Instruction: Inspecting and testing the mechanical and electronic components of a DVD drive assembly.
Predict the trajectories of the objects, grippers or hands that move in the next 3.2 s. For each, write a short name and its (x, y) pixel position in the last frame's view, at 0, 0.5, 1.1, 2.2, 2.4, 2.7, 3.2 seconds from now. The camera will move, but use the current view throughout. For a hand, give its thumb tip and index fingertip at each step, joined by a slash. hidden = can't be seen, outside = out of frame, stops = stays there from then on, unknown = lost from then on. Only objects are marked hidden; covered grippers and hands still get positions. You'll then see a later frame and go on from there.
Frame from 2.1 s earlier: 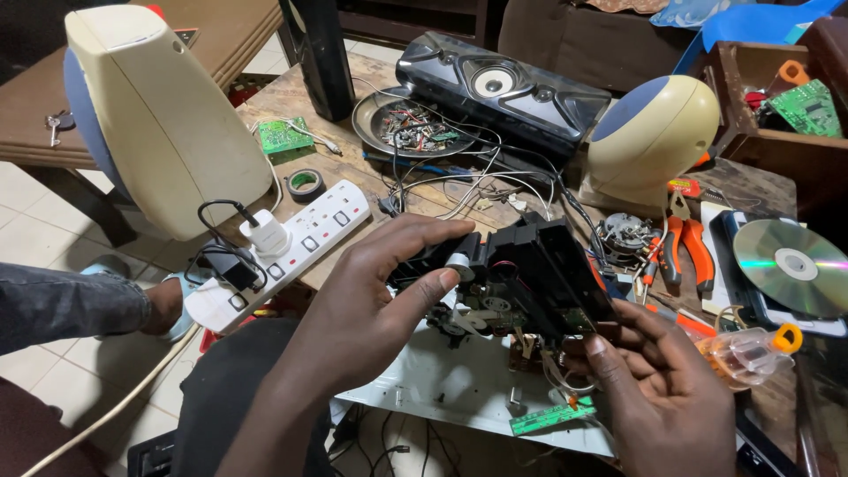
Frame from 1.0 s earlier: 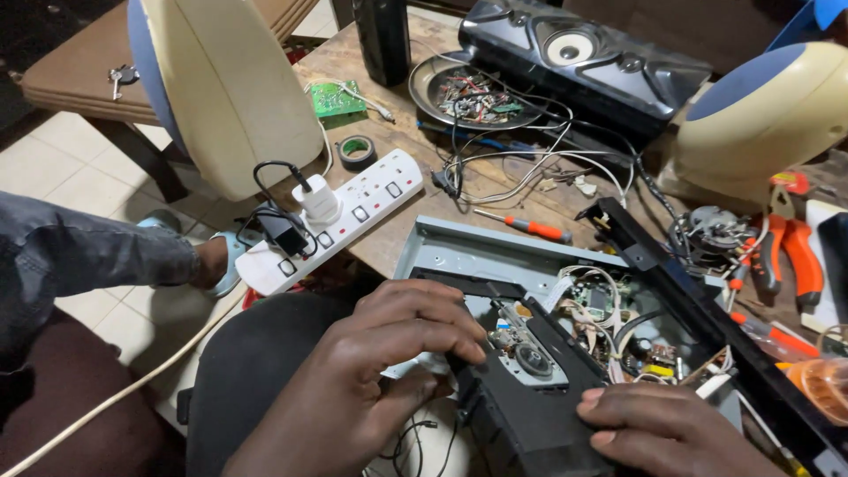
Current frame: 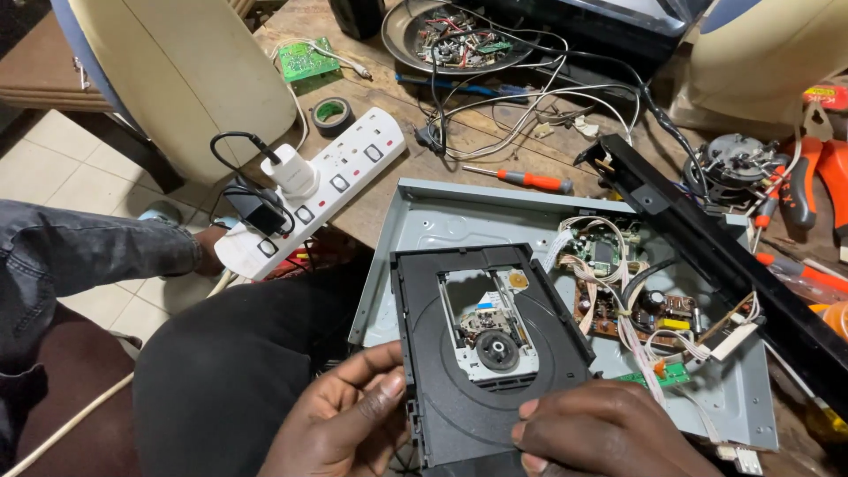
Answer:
black DVD drive mechanism with disc tray: (488, 355) (489, 351) (486, 353) (497, 360) (503, 355) (531, 337) (685, 266)
left hand: (399, 382)/(414, 348) (406, 377)/(437, 347) (406, 355)/(414, 353) (428, 342)/(423, 336) (437, 332)/(430, 332) (471, 289)/(440, 317) (614, 163)/(613, 210)
right hand: (531, 464)/(520, 438) (535, 457)/(519, 448) (508, 463)/(494, 429) outside/(547, 434) outside/(576, 418) (620, 456)/(598, 385) (684, 343)/(731, 380)

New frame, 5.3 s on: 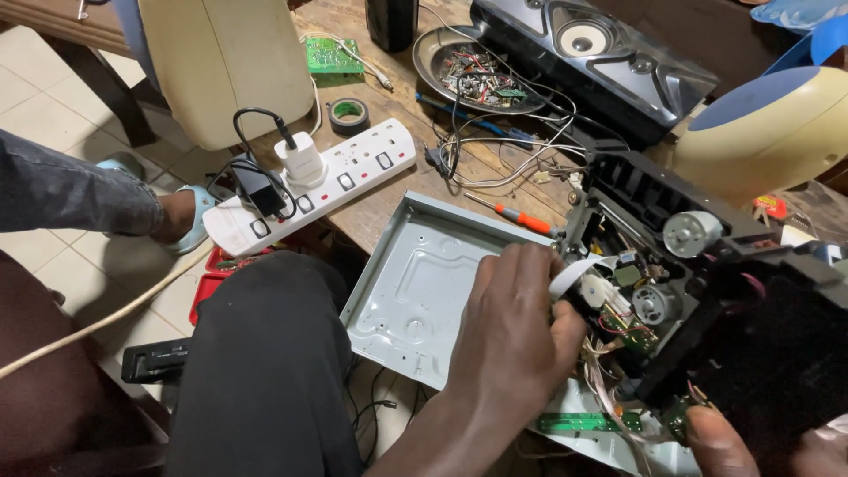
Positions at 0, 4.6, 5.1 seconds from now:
left hand: (554, 310)/(556, 276) (503, 270)/(507, 253) (471, 293)/(495, 299)

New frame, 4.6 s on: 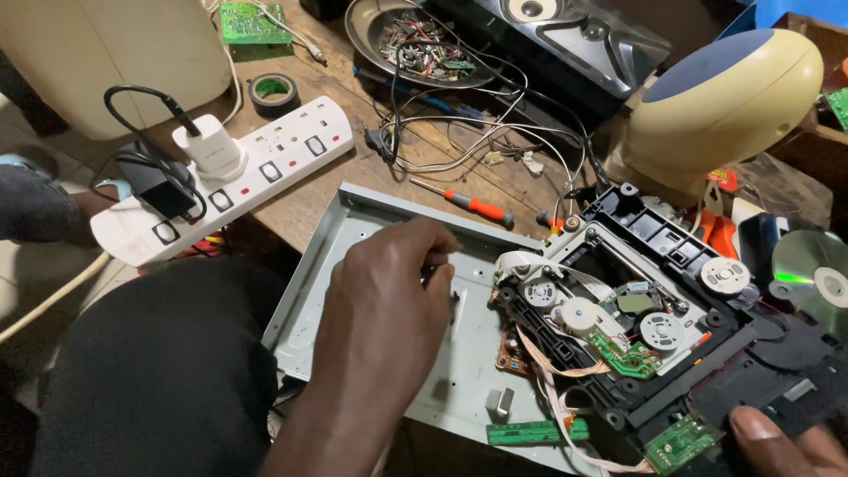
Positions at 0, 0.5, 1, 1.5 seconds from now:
left hand: (449, 271)/(453, 252) (418, 297)/(445, 301) unknown

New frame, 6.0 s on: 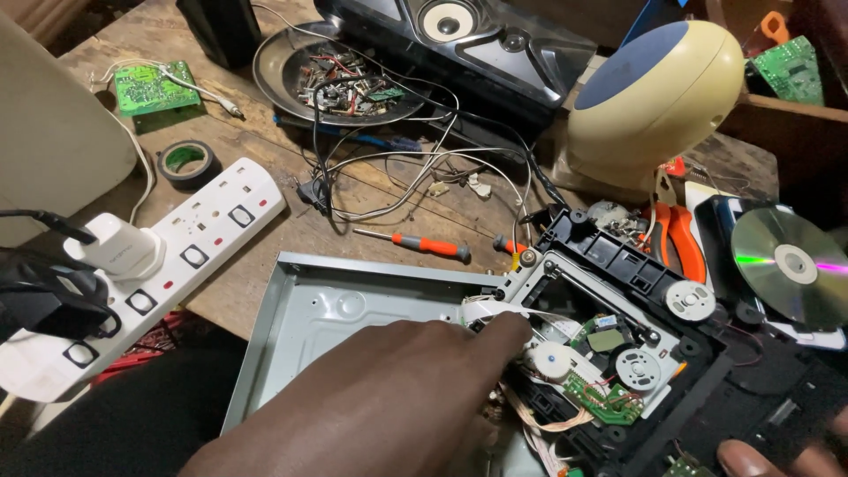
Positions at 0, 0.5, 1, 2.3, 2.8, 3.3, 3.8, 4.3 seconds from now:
left hand: (476, 433)/(496, 368) outside/(612, 372) (497, 390)/(472, 374) (487, 409)/(491, 367) (552, 463)/(555, 432) (531, 462)/(571, 401) (524, 442)/(521, 430) (528, 380)/(510, 367)

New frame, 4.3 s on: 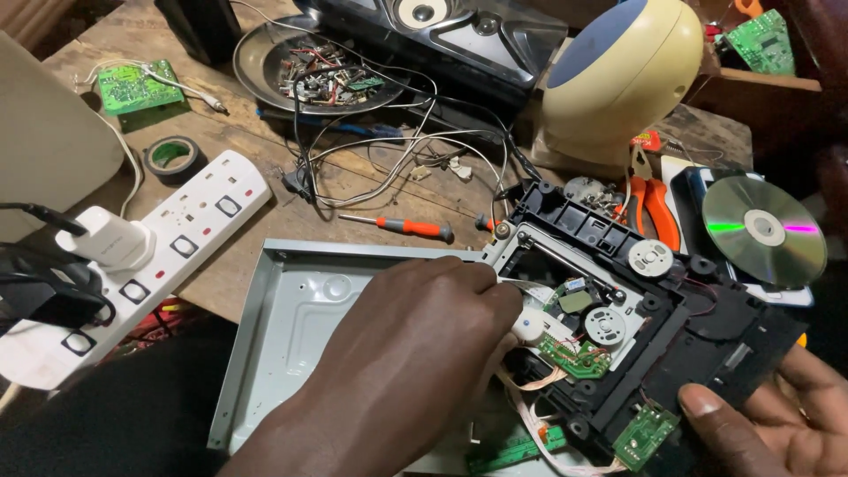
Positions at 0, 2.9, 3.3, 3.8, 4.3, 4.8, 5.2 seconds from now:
black DVD drive mechanism with disc tray: (628, 326) (651, 292) (617, 313) (607, 322) (603, 319) stops
left hand: (505, 344)/(487, 333) (445, 445)/(529, 386) (435, 454)/(536, 375) (444, 443)/(517, 395) (467, 448)/(514, 368) (464, 446)/(525, 351) (477, 457)/(527, 354)
right hand: (688, 396)/(741, 326) (735, 399)/(730, 374) (691, 369)/(729, 329) (687, 386)/(696, 325) (699, 388)/(749, 321) (703, 389)/(755, 318) (703, 386)/(772, 323)

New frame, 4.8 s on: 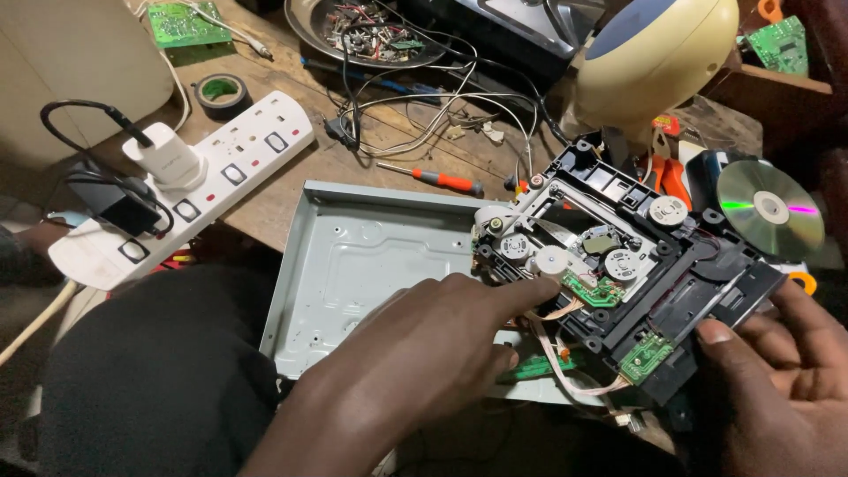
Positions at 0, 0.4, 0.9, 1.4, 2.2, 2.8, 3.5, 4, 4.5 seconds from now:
left hand: (499, 358)/(555, 287) (511, 367)/(557, 289) (511, 371)/(566, 293) (533, 392)/(568, 292) (531, 407)/(570, 295) (527, 405)/(566, 300) (567, 360)/(601, 287) (556, 303)/(559, 286) (672, 393)/(620, 333)
right hand: (710, 328)/(762, 271) (709, 328)/(776, 278) (706, 327)/(776, 278) (707, 328)/(774, 280) (704, 329)/(755, 266) (706, 327)/(753, 270) (701, 336)/(767, 287) (705, 341)/(771, 285) (707, 345)/(769, 287)

